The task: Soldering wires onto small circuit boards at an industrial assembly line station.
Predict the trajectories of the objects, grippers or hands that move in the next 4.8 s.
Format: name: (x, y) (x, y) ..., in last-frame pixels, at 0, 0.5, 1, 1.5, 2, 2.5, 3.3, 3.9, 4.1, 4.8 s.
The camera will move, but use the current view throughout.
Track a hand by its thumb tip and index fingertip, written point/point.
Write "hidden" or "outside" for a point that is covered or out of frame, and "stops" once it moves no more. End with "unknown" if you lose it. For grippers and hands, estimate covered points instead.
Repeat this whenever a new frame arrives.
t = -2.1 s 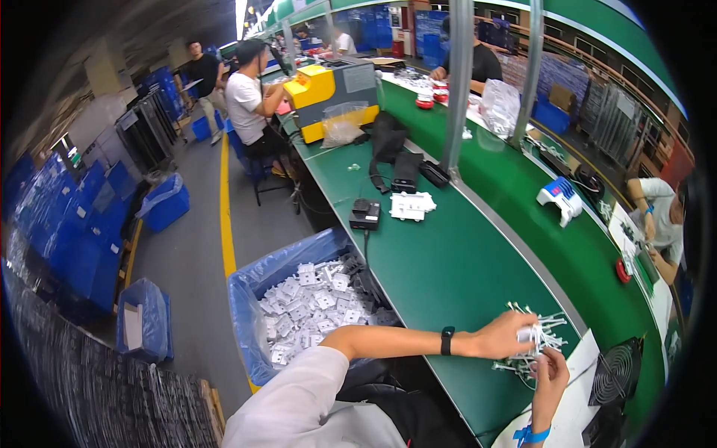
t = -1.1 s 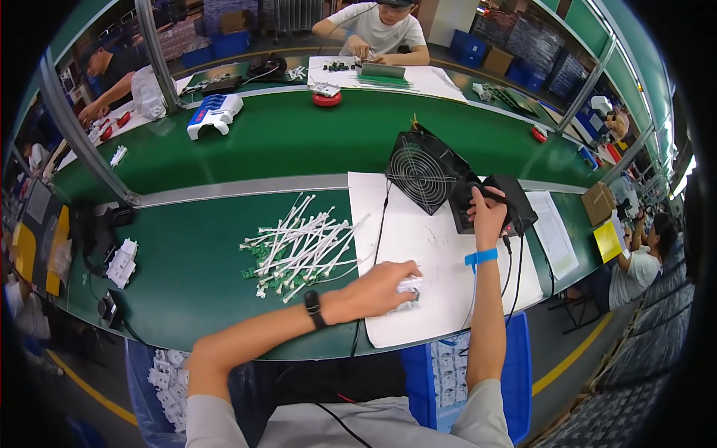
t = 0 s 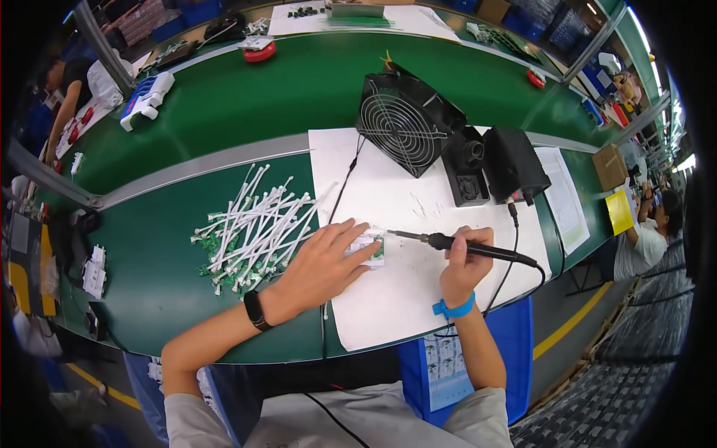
black soldering iron: (462, 244) (453, 249) (453, 250) (467, 260) (454, 260) (453, 261) (483, 240) (490, 231) (489, 227) (464, 247)
white plastic housing: (365, 249) (368, 249) (367, 249) (368, 247) (367, 246) (368, 247) (384, 236) (382, 228) (381, 227) (376, 239)
small green circuit board with white wire: (378, 248) (379, 248) (378, 248) (379, 247) (377, 246) (378, 246) (396, 224) (393, 218) (390, 217) (381, 223)
left hand: (364, 268)/(374, 246) (362, 269)/(374, 247) (362, 270)/(373, 246) (360, 268)/(374, 245) (358, 267)/(373, 245) (351, 269)/(371, 243) (379, 264)/(381, 237) (381, 263)/(379, 232) (378, 263)/(377, 231) (372, 272)/(369, 246)
right hand: (455, 233)/(461, 236) (446, 239)/(454, 243) (442, 241)/(452, 244) (460, 249)/(467, 251) (444, 253)/(453, 256) (439, 255)/(451, 256) (482, 240)/(488, 239) (492, 232)/(494, 228) (489, 224)/(492, 219) (468, 238)/(471, 244)

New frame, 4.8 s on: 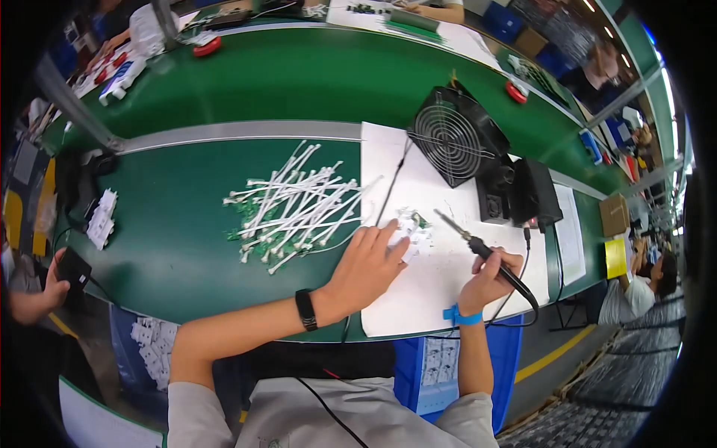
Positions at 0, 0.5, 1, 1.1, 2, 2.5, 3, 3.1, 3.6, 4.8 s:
black soldering iron: (488, 256) (471, 257) (468, 255) (465, 258) (485, 259) (484, 261) (560, 226) (554, 210) (526, 181) (529, 187)
white plastic housing: (411, 235) (413, 235) (412, 235) (412, 234) (414, 234) (414, 236) (421, 240) (421, 241) (414, 248) (75, 143)
white plastic housing: (100, 225) (100, 225) (100, 225) (100, 225) (100, 225) (100, 225) (100, 225) (100, 225) (100, 225) (106, 204)
left hand: (401, 265)/(405, 240) (404, 267)/(406, 241) (404, 267)/(407, 241) (404, 266)/(407, 240) (402, 266)/(409, 241) (403, 265)/(409, 240) (402, 264)/(406, 241) (402, 264)/(406, 241) (404, 268)/(405, 245) (125, 220)/(109, 191)
right hand: (494, 249)/(494, 256) (461, 248)/(468, 252) (458, 246)/(466, 253) (454, 249)/(463, 255) (484, 249)/(484, 256) (480, 247)/(483, 257) (559, 213)/(554, 218) (549, 194)/(546, 200) (509, 168)/(514, 169) (282, 242)/(278, 231)

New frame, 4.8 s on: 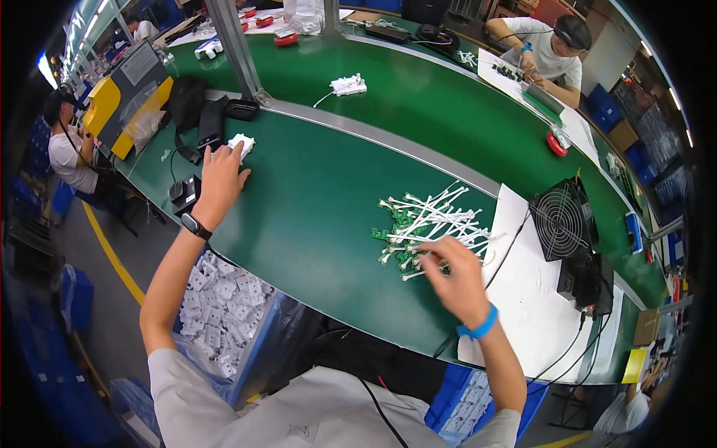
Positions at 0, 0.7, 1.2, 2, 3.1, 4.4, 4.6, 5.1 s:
black soldering iron: (594, 272) (594, 272) (594, 272) (594, 272) (594, 272) (550, 325) stops
white plastic housing: (235, 150) (231, 160) (339, 217) (424, 232) (508, 299) (507, 293) stops
small green circuit board with white wire: hidden (480, 212) (450, 218) (439, 221) (506, 302) stops
left hand: (244, 174)/(239, 140) (231, 175)/(234, 136) (326, 177)/(370, 188) (427, 224)/(419, 216) (506, 303)/(511, 284) (483, 304)/(505, 294) stops
right hand: (425, 259)/(425, 250) (483, 212)/(482, 196) (457, 226)/(461, 222) (447, 238)/(455, 226) (554, 288)/(554, 290) (553, 315)/(556, 320) (550, 314)/(552, 320) (548, 312)/(550, 319)

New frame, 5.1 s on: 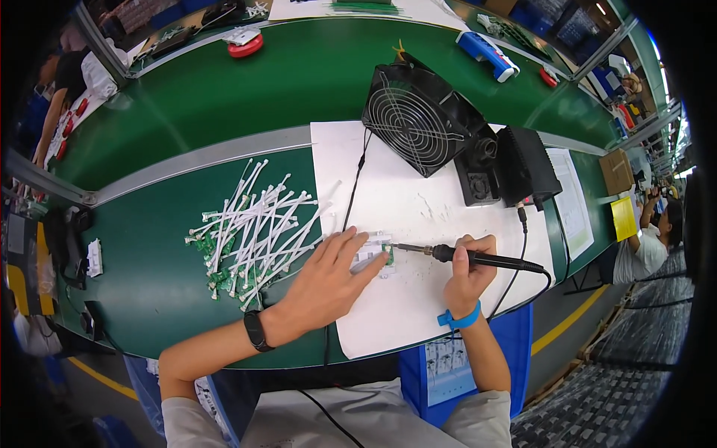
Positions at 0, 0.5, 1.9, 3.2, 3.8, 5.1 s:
black soldering iron: (464, 255) (465, 248) (459, 262) (483, 249) (458, 265) (466, 279)
small green circuit board with white wire: (388, 254) (388, 254) (380, 255) (389, 237) (394, 235) (395, 235)
left hand: (355, 277)/(380, 254) (354, 276)/(381, 249) (351, 279)/(379, 249) (378, 278)/(379, 249) (383, 287)/(382, 258) (384, 288)/(379, 258)
right hand: (455, 244)/(464, 251) (459, 237)/(465, 244) (446, 250)/(456, 258) (483, 236)/(487, 248) (446, 248)/(456, 262) (466, 258)/(471, 275)

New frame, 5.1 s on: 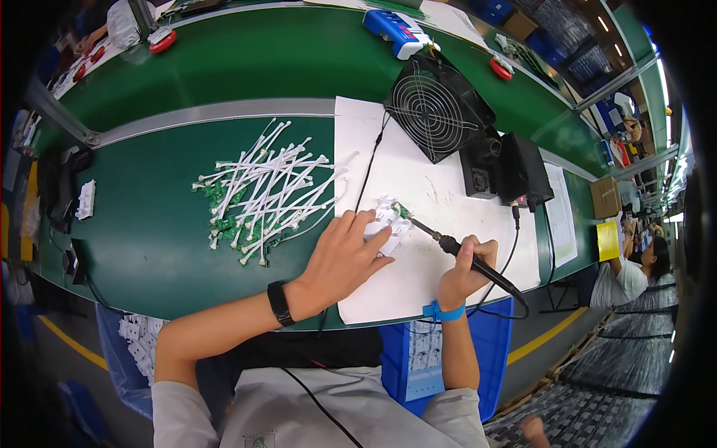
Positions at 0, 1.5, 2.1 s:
black soldering iron: (466, 256) (528, 220) (510, 149)
right hand: (466, 238)/(469, 255) (534, 206)/(528, 220) (490, 133)/(494, 140)

